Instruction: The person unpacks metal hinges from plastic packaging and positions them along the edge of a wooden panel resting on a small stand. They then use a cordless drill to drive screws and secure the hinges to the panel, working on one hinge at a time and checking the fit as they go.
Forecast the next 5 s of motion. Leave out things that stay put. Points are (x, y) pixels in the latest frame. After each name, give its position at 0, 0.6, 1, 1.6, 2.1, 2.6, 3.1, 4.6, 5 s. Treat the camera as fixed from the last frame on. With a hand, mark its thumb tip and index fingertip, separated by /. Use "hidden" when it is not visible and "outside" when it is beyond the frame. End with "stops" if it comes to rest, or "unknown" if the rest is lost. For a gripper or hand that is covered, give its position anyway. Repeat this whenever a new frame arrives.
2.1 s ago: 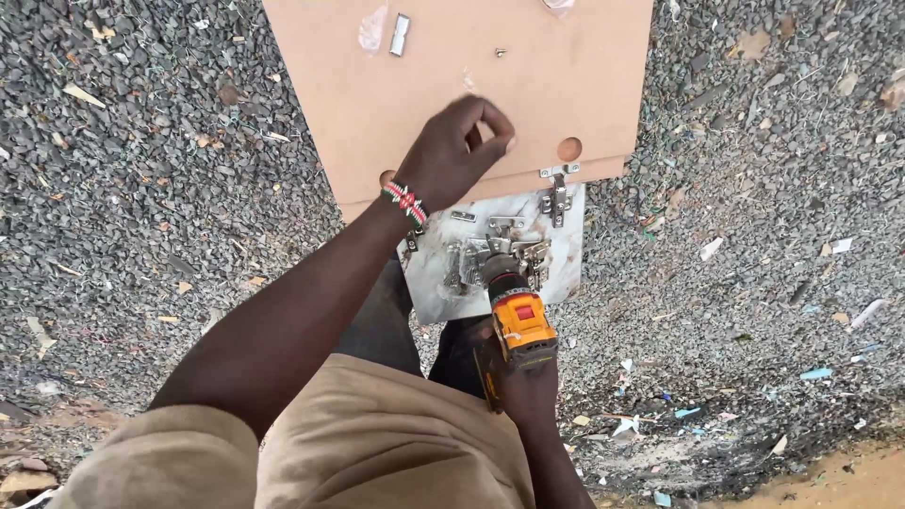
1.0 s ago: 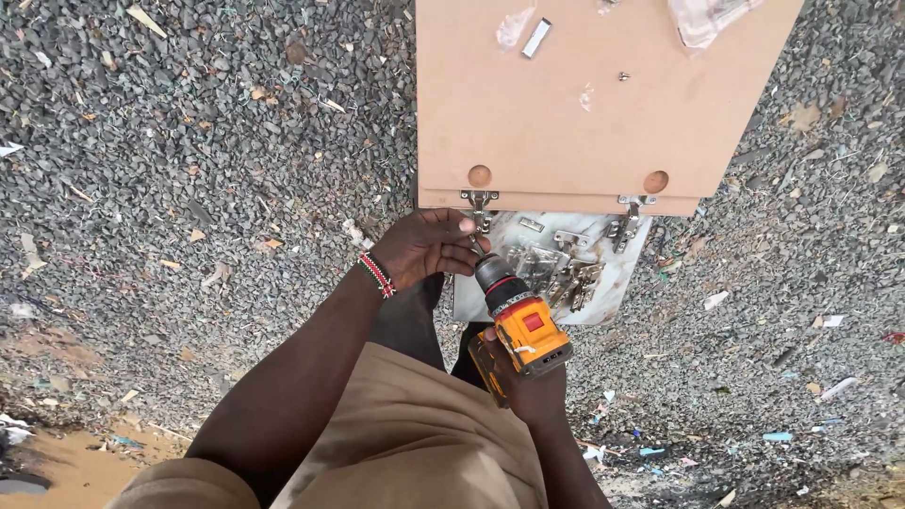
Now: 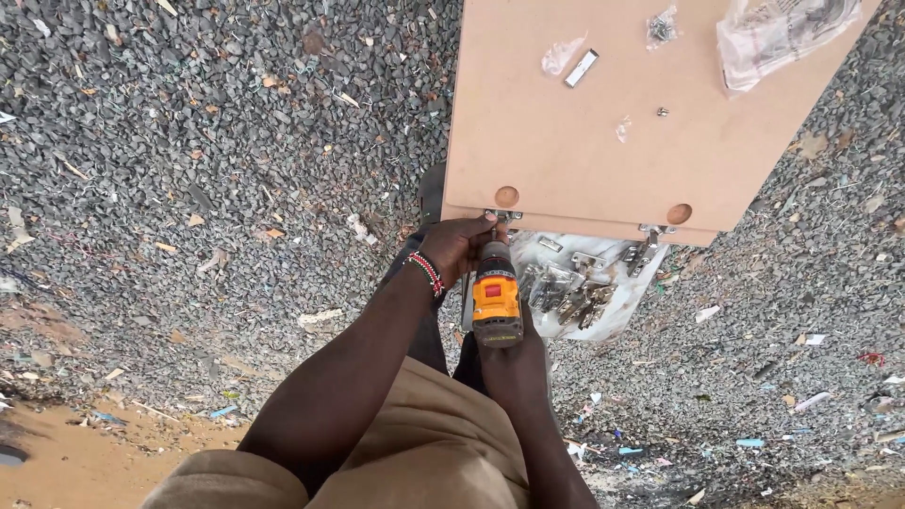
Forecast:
orange cordless drill: (495, 294) (494, 285) (487, 282) (491, 284) (501, 280) (493, 313) (490, 357) (489, 361) (501, 360)
left hand: (498, 215)/(502, 224) (495, 220)/(497, 218) (490, 220)/(503, 218) (490, 222)/(509, 224) (493, 217)/(511, 220) (481, 207)/(499, 220) (491, 213)/(480, 245) (487, 348)/(486, 315) unknown
right hand: (477, 328)/(506, 302) (483, 308)/(508, 285) (479, 305)/(503, 287) (490, 306)/(510, 285) (496, 304)/(510, 282) (493, 341)/(500, 320) (464, 363)/(480, 339) (527, 325)/(517, 327) (549, 269)/(553, 255)

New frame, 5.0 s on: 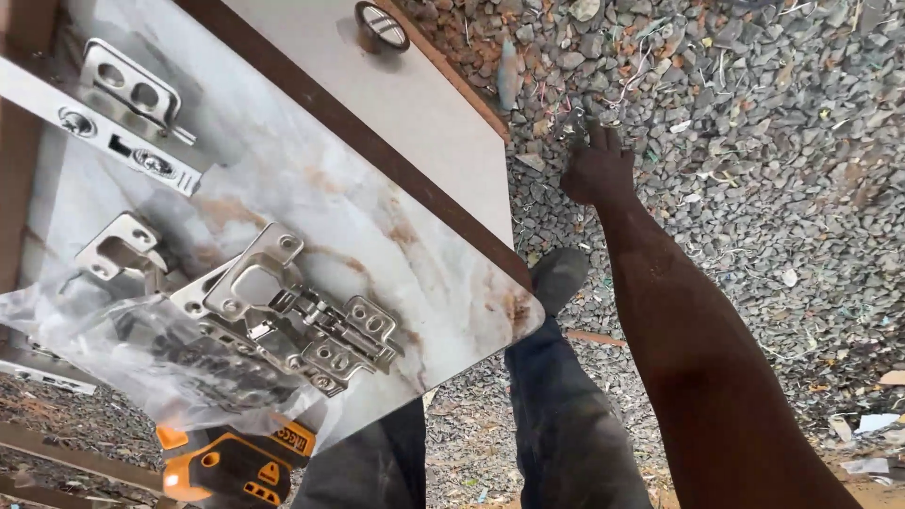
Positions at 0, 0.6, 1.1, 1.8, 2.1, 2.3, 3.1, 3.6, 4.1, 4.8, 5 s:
metal cabinet hinge: (300, 304) (300, 304) (309, 317) outside outside outside outside outside outside outside outside
metal cabinet hinge: hidden (637, 229) (407, 251) hidden hidden hidden outside outside outside outside outside
right hand: (572, 175)/(569, 147) (638, 187)/(626, 164) (346, 374)/(330, 301) outside outside outside outside outside outside unknown

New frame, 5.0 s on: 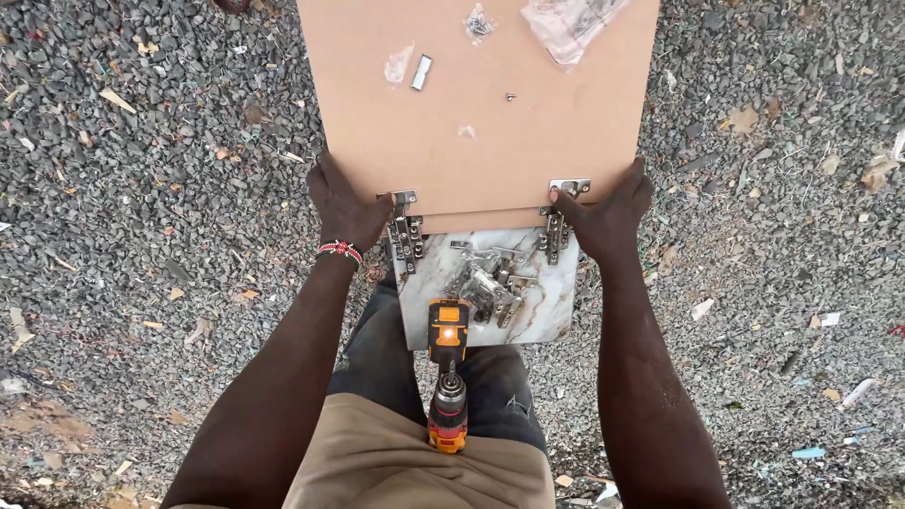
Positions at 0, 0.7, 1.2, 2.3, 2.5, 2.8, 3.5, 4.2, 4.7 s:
metal cabinet hinge: (402, 218) (426, 221) (442, 223) (429, 219) (430, 223) (427, 225) (432, 231) stops
metal cabinet hinge: (567, 206) (597, 201) (611, 209) (596, 201) stops
wooden door panel: (481, 75) (508, 67) (533, 75) (511, 72) (512, 79) (508, 74) (506, 55) stops
small clear screw packet: (479, 24) (479, 24) (479, 24) (479, 24) (479, 24) (479, 24) (495, 61) (490, 204) (511, 136)
left hand: (390, 199)/(326, 153) (420, 201)/(354, 158) (435, 206)/(372, 162) (420, 200)/(355, 159) (424, 205)/(358, 163) (424, 208)/(358, 167) (403, 156)/(362, 123) (491, 212)/(467, 233) (505, 135)/(518, 141)
right hand: (556, 192)/(641, 162) (605, 186)/(664, 162) (617, 196)/(672, 170) (601, 189)/(662, 160) (604, 195)/(665, 167) (596, 196)/(668, 165) (490, 70)/(501, 64) (502, 207)/(491, 201) (525, 138)/(521, 129)

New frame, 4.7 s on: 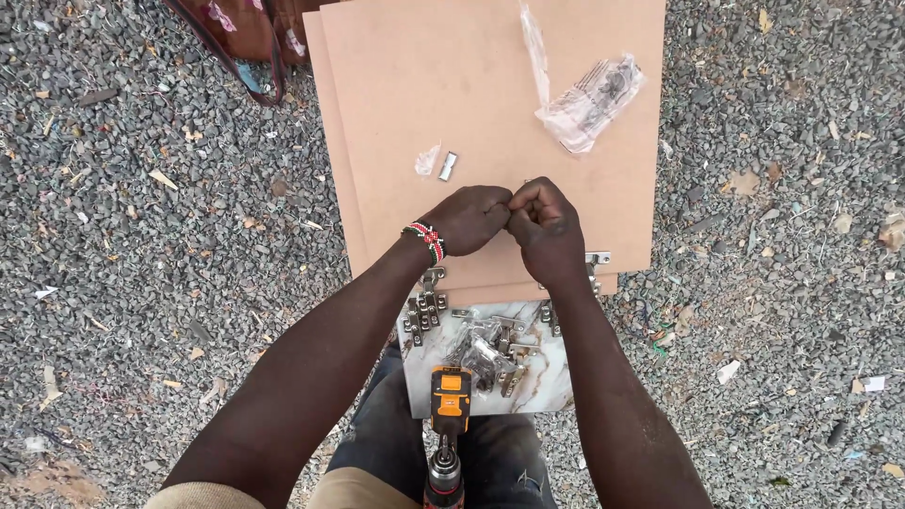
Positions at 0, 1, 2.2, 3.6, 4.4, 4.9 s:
small clear screw packet: (509, 208) (517, 226) (518, 233) (524, 239) (519, 253) (538, 255)
left hand: (500, 210)/(514, 213) (512, 229)/(497, 246) (514, 221)/(520, 224) (521, 235)/(533, 239) (504, 259)/(537, 243) (494, 243)/(530, 235)
right hand: (518, 213)/(513, 206) (524, 227)/(522, 241) (528, 222)/(513, 221) (537, 234)/(521, 227) (543, 244)/(525, 231) (563, 251)/(553, 235)

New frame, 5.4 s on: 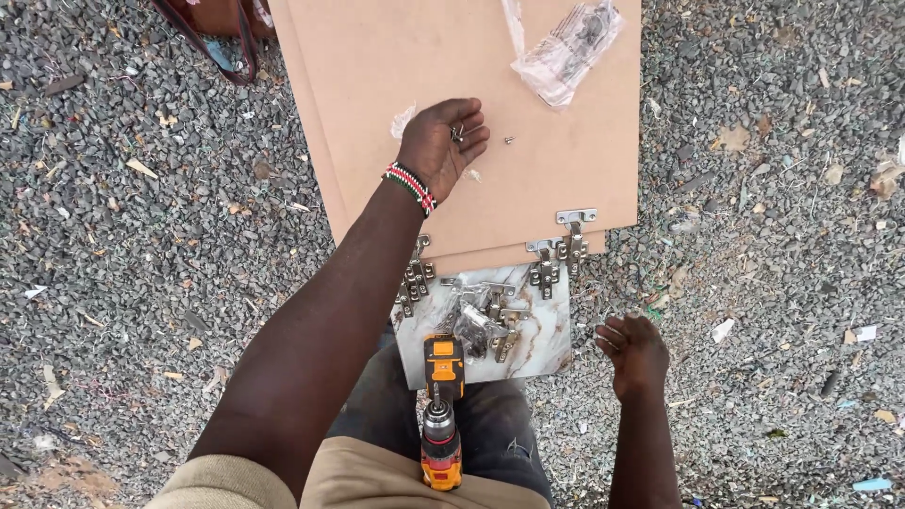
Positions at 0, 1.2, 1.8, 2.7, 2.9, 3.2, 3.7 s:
handful of small screws: (457, 134) (477, 122) stops
large printed clear plastic bag: (566, 54) (566, 54) (566, 54) outside outside hidden hidden
left hand: (474, 103)/(474, 110) (453, 181)/(457, 174) (377, 143)/(386, 140) (270, 308)/(241, 286) (287, 319)/(259, 302) (333, 336)/(317, 314) (368, 405)/(370, 391)
right hand: (626, 320)/(628, 315) (544, 351)/(557, 338) (519, 347)/(536, 327) (528, 90)/(572, 35) (544, 165)/(590, 118) (563, 349)/(596, 325) (605, 477)/(625, 438)

